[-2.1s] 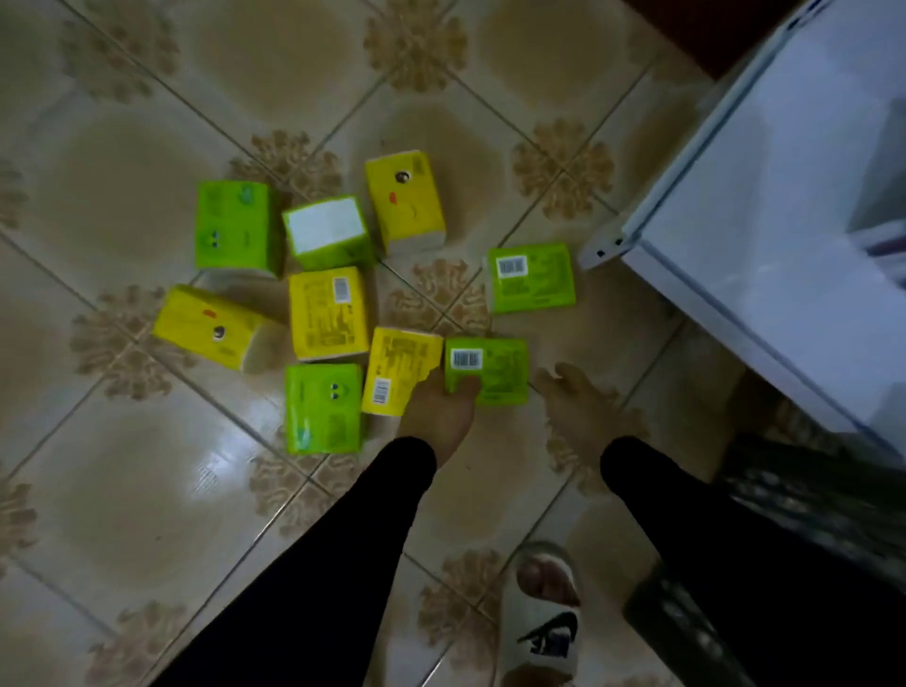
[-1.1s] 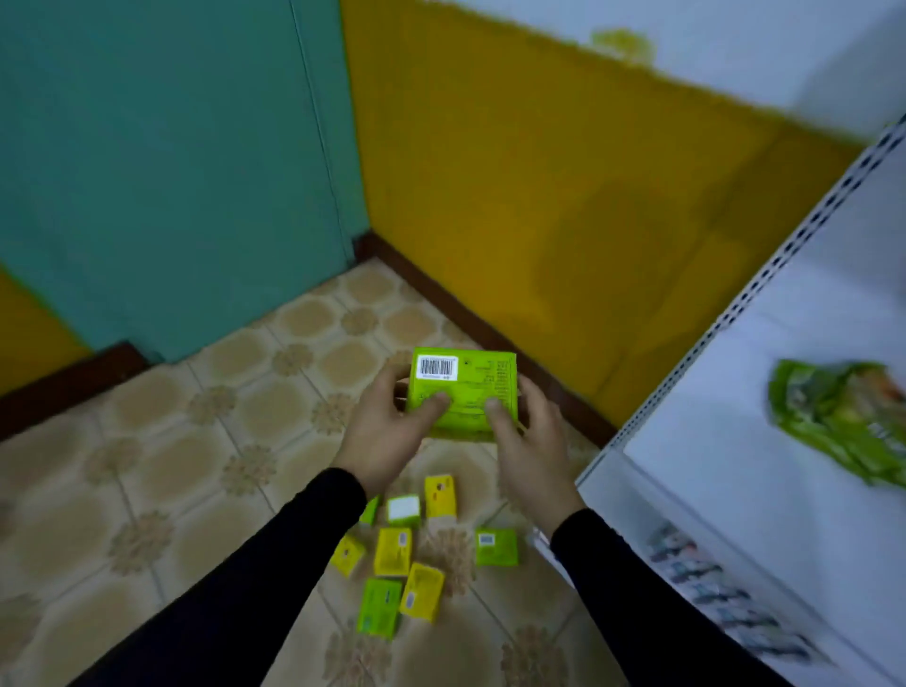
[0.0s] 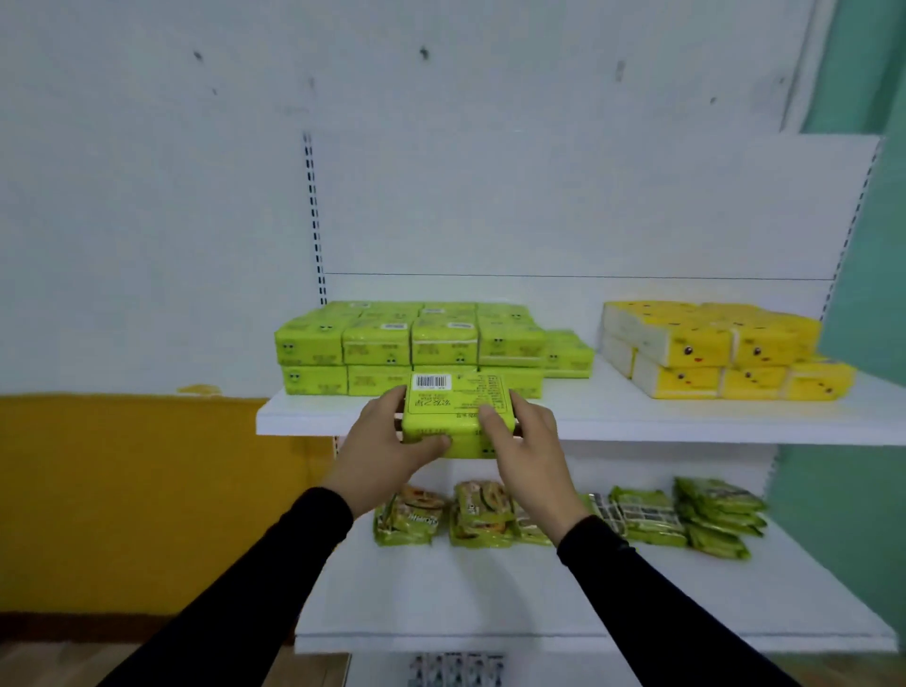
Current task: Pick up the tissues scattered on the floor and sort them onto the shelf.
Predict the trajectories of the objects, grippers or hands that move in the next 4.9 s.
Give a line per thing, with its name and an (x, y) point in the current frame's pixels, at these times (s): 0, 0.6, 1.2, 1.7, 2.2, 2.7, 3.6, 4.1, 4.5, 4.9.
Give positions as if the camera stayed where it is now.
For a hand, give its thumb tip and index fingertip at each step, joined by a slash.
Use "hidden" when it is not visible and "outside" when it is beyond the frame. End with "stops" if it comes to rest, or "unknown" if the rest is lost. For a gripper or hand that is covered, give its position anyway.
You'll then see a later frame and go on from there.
green tissue pack: (457, 411) (598, 384) (579, 370) stops
green tissue pack: outside outside outside outside outside outside outside outside outside (51, 490)
left hand: (451, 435)/(432, 390) (598, 381)/(570, 352) (597, 354)/(574, 357) (518, 350)/(497, 351) (199, 593)/(185, 596) outside outside outside outside (20, 506)/(8, 491)
right hand: (487, 404)/(510, 383) (624, 376)/(627, 356) (606, 359)/(599, 370) (592, 329)/(584, 319) (300, 556)/(291, 540) outside outside outside (5, 676)/(22, 655) (88, 494)/(125, 457)

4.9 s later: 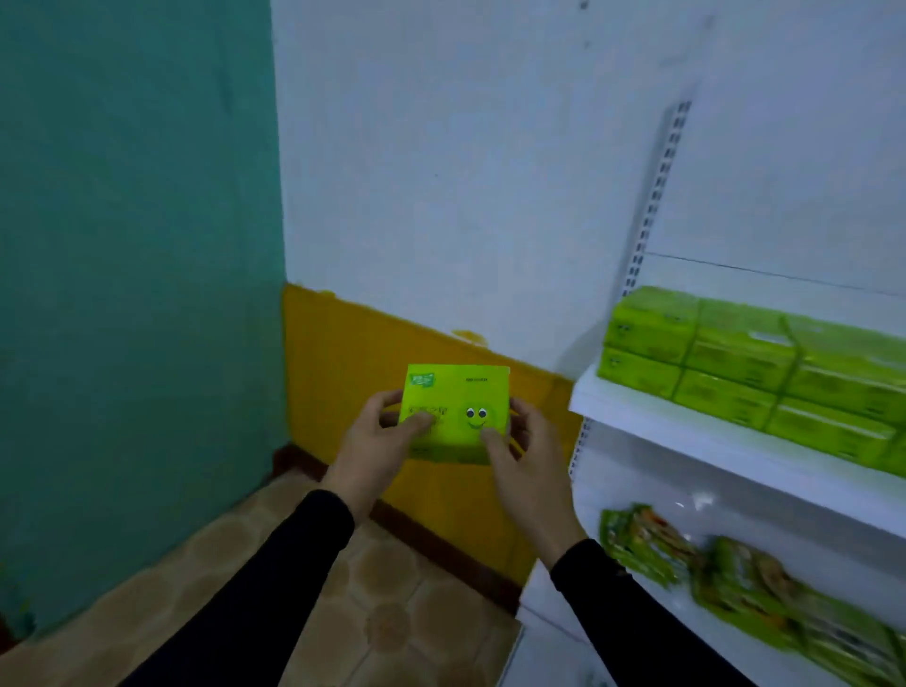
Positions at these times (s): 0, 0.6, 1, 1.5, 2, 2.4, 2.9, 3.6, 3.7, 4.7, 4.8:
green tissue pack: (456, 411) outside outside outside outside outside outside stops
left hand: (430, 415)/(418, 396) outside outside outside outside outside outside (454, 530)/(424, 494) (364, 568)/(347, 536) outside outside
right hand: (481, 427)/(496, 398) outside outside outside outside outside outside (640, 551)/(583, 491) (533, 574)/(504, 522) outside outside

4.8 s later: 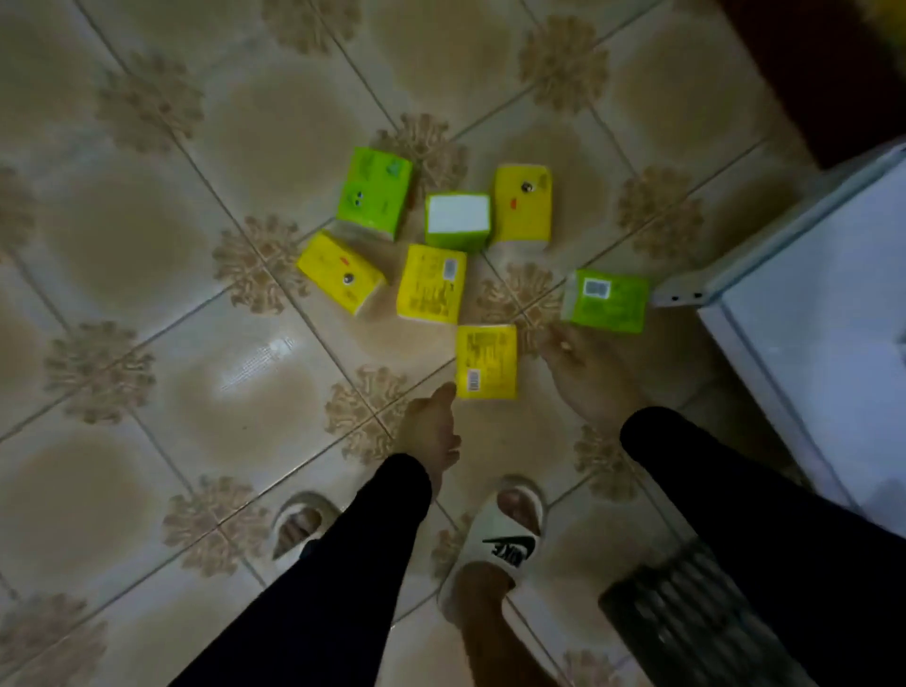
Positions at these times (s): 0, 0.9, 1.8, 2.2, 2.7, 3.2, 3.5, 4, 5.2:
yellow tissue pack: (487, 361) outside hidden hidden hidden hidden hidden hidden hidden

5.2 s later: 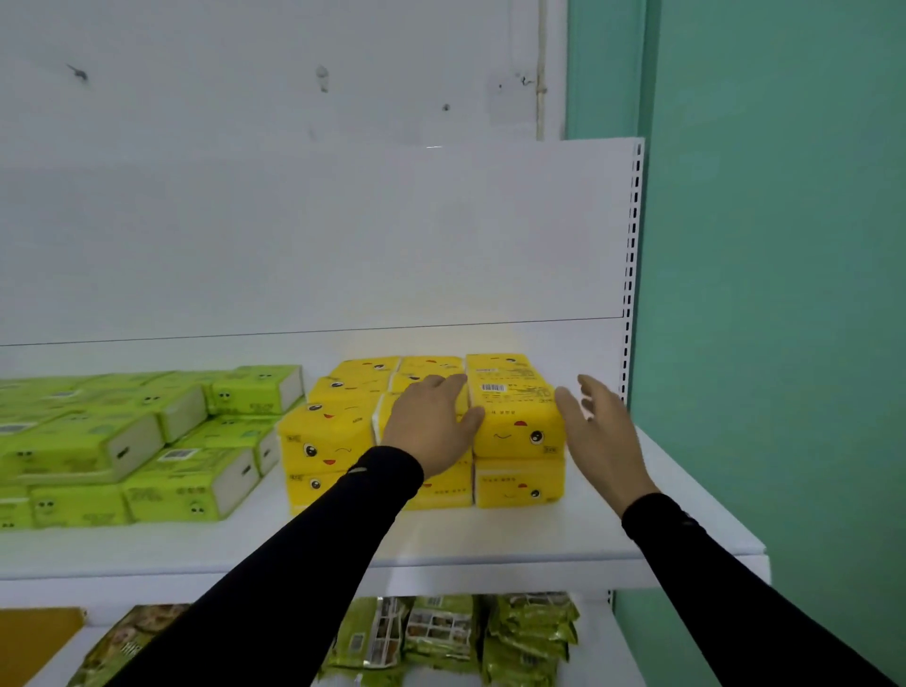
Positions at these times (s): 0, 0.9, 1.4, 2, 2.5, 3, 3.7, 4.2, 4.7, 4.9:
left hand: (480, 400)/(461, 366) outside unknown
right hand: (556, 386)/(572, 372) outside outside outside outside outside outside outside outside outside

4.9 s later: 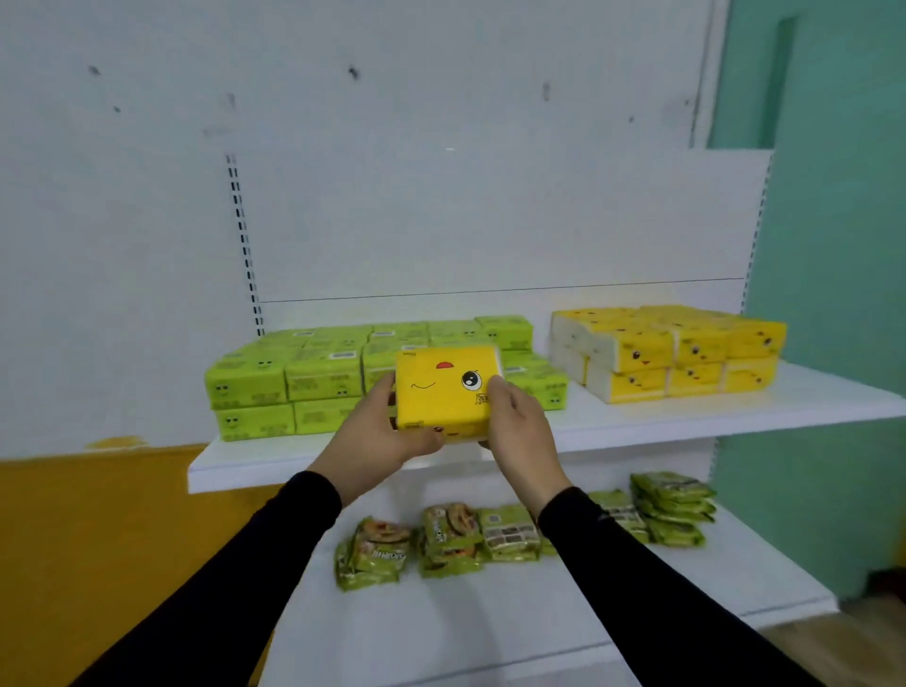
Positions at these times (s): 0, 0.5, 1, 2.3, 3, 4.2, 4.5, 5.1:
yellow tissue pack: (447, 390) (726, 352) (848, 368) (784, 343) (739, 334) outside hidden hidden
left hand: (445, 431)/(425, 369) (724, 385)/(691, 337) (853, 394)/(814, 352) (787, 332)/(764, 328) (744, 316)/(729, 330) (770, 278)/(718, 271) (729, 500)/(638, 475) outside
right hand: (492, 373)/(481, 411) (765, 338)/(745, 367) outside/(875, 387) (793, 335)/(784, 352) (756, 319)/(731, 333) (886, 231)/(796, 250) (870, 365)/(705, 370) outside

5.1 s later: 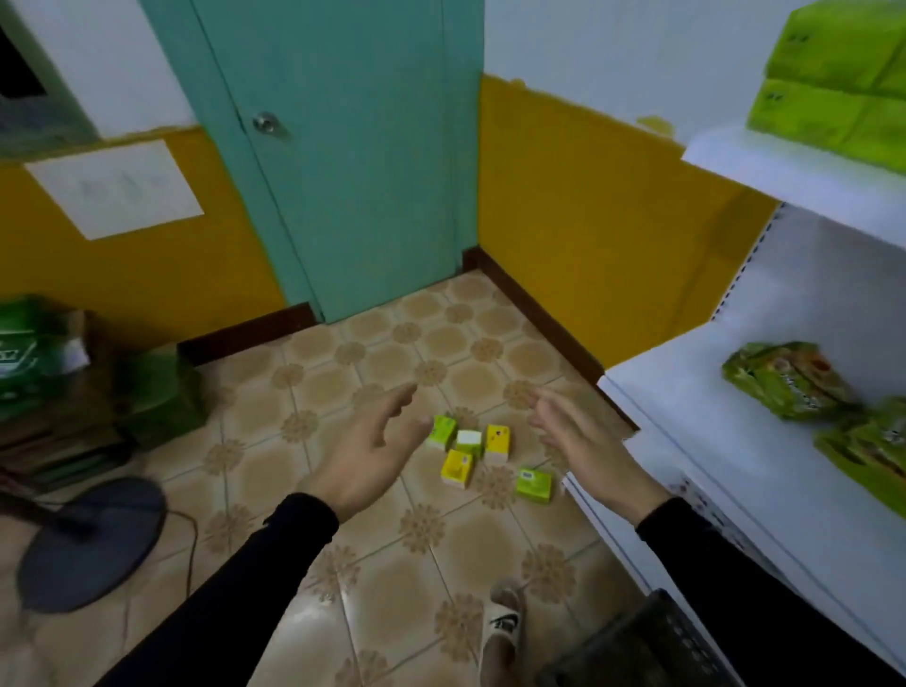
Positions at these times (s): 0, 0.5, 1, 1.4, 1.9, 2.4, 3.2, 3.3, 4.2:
yellow tissue pack: (457, 467) (457, 467) (457, 467) (453, 468) (456, 361) (506, 194) hidden hidden hidden
left hand: (427, 407)/(416, 374) (439, 386)/(430, 389) (437, 455)/(428, 460) (451, 464)/(447, 469) (450, 355)/(445, 353) (489, 197)/(491, 191) unknown
right hand: (539, 395)/(520, 382) (492, 406)/(491, 408) (460, 453)/(465, 454) (454, 455)/(460, 462) (465, 355)/(468, 353) (514, 179)/(523, 186) unknown

